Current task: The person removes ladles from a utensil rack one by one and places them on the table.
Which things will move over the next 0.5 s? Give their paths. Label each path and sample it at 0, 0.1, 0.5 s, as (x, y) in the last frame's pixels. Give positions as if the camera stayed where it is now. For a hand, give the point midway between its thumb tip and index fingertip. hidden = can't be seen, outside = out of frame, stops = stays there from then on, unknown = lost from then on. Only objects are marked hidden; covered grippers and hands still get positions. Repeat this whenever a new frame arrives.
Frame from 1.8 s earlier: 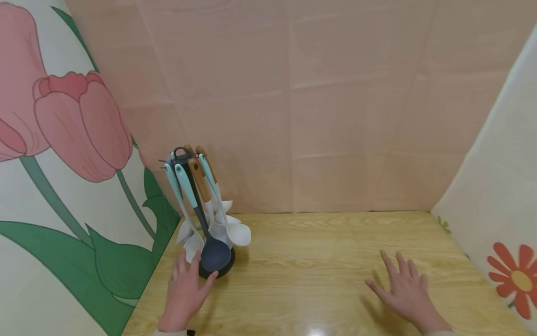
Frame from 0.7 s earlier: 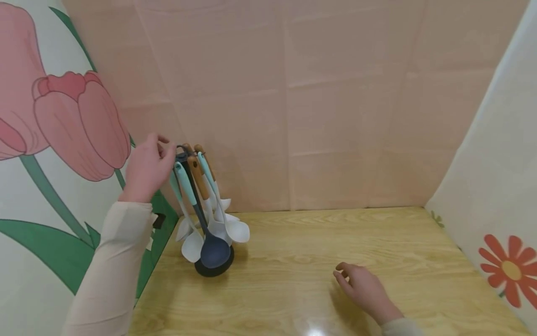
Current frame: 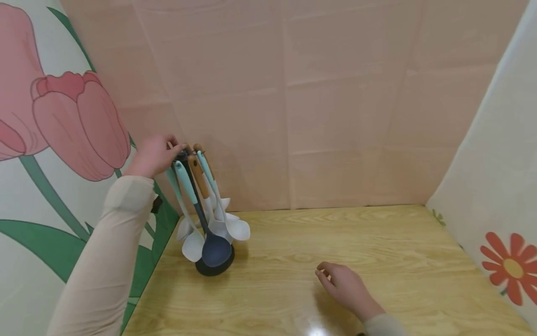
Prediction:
right hand: (325, 273) (322, 271) (307, 264)

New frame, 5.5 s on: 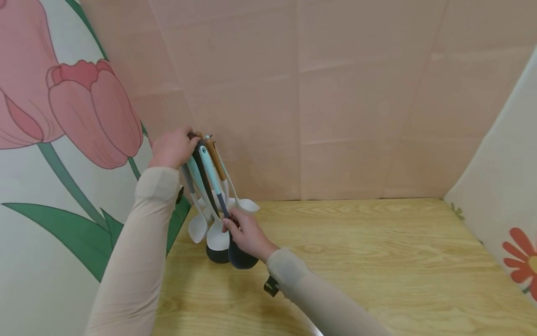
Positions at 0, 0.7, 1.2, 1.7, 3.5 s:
dark navy ladle with teal handle: (223, 205) (228, 205) (232, 206) (241, 211) hidden
right hand: (234, 221) (235, 220) (237, 221) (246, 226) unknown

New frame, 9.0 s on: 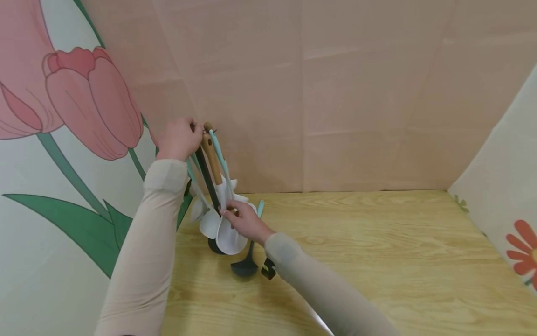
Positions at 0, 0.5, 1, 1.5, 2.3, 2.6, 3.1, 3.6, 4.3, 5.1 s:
white ladle with wooden handle: (222, 193) (226, 192) (226, 196) (226, 196) (228, 196) (229, 195) (236, 201) (248, 206) (265, 214) (277, 231)
right hand: (230, 210) (235, 210) (235, 211) (234, 212) (236, 213) (237, 213) (243, 216) (256, 222) (272, 226) (283, 237)

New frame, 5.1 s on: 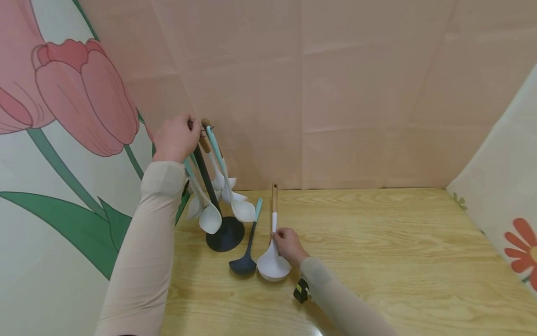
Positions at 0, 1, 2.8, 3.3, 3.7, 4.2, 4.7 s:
white ladle with wooden handle: (274, 231) (271, 238) (273, 256) stops

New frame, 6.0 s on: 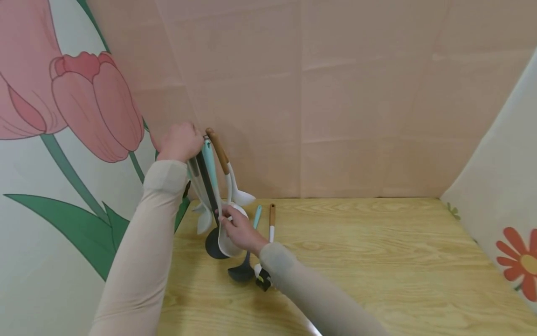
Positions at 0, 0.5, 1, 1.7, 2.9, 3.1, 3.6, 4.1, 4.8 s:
white ladle with teal handle: (217, 196) (220, 198) (221, 199) (222, 199) (238, 203) (241, 205) (250, 206) (261, 206) (274, 214)
right hand: (227, 214) (231, 216) (230, 217) (231, 218) (246, 220) (249, 220) (256, 222) (267, 221) (280, 227)

